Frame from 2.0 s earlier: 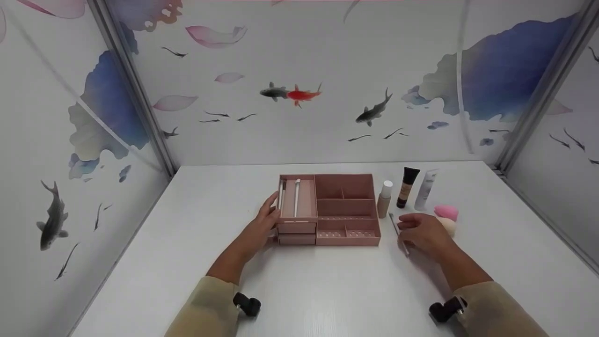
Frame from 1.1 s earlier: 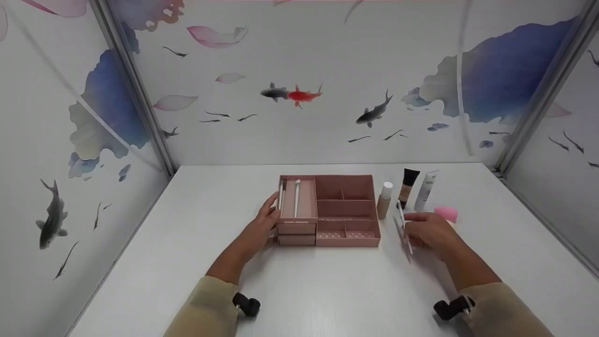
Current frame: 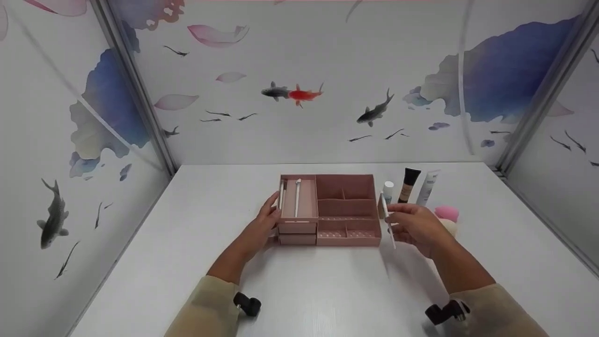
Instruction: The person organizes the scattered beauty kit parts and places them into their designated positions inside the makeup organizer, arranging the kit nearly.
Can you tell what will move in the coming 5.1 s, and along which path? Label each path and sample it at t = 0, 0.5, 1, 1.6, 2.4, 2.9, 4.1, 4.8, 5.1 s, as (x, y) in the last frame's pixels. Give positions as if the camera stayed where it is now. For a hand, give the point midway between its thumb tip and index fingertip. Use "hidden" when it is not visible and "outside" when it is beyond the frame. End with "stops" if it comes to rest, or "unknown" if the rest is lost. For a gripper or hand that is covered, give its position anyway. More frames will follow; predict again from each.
thin white makeup brush: (388, 220) (354, 212) (328, 199) (316, 194) (304, 199) stops
right hand: (388, 213) (355, 207) (331, 194) (320, 189) (325, 187) (348, 188) (429, 203) (451, 208) (455, 214)

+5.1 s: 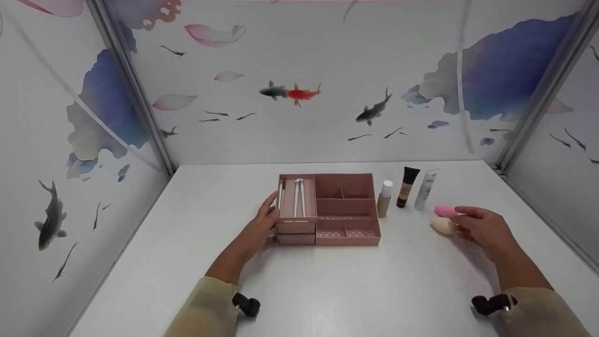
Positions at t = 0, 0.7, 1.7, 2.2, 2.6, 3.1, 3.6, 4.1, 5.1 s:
beige makeup sponge: (443, 226) (442, 226) (410, 217) (385, 219) (358, 217) (336, 217) (334, 226) (334, 231) (335, 231)
right hand: (454, 212) (451, 223) (416, 214) (393, 215) (367, 214) (345, 215) (342, 224) (344, 223) (367, 202)

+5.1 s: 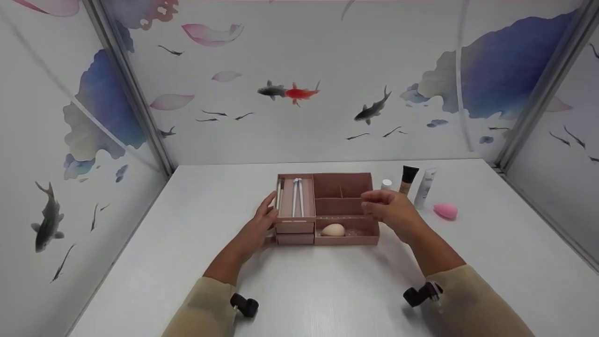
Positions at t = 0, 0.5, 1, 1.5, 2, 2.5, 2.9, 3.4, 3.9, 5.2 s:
pink makeup sponge: (446, 211) (446, 211) (446, 211) (446, 211) (445, 211) (444, 210) (445, 209) (441, 207) (429, 210) (364, 209)
right hand: (366, 201) (397, 195) (427, 195) (451, 197) (459, 204) (453, 207) (453, 205) (447, 204) (436, 206) (373, 208)

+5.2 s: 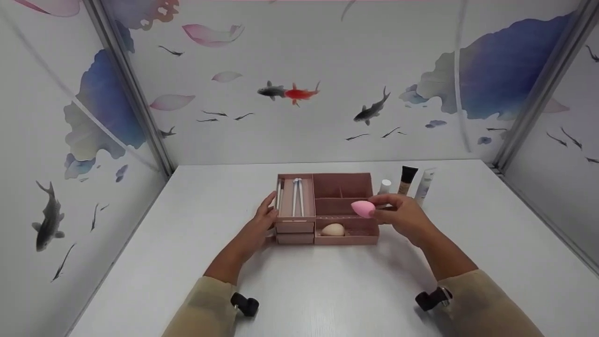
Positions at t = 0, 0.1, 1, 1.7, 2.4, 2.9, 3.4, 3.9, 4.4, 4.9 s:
pink makeup sponge: (363, 209) (362, 210) (359, 224) (364, 229) stops
right hand: (372, 208) (371, 208) (368, 224) (371, 221) (391, 202) (408, 189) (433, 174) (431, 171) (433, 174) (428, 176)

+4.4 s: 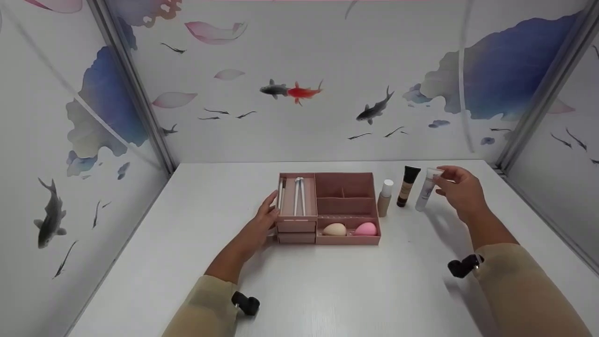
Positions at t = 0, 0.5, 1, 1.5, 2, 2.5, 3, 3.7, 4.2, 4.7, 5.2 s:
white cosmetic tube: (427, 189) (422, 195) (409, 193) (382, 189) (362, 183) (339, 172) (326, 180) (320, 183) stops
right hand: (436, 174) (431, 176) (418, 174) (391, 169) (371, 163) (347, 153) (333, 165) (328, 172) (345, 171) (370, 174) (394, 177)

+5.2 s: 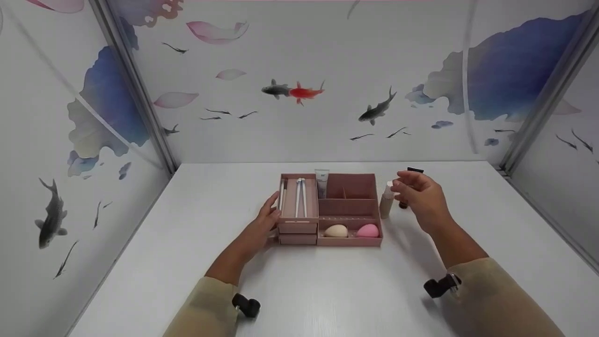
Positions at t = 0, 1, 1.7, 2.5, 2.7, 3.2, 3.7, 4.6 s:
black and tan foundation tube: (411, 183) (411, 183) (409, 189) (408, 191) (407, 195) (405, 195) (382, 187) (344, 176)
right hand: (397, 179) (425, 174) (418, 175) (418, 177) (418, 178) (413, 175) (397, 166) (359, 162)

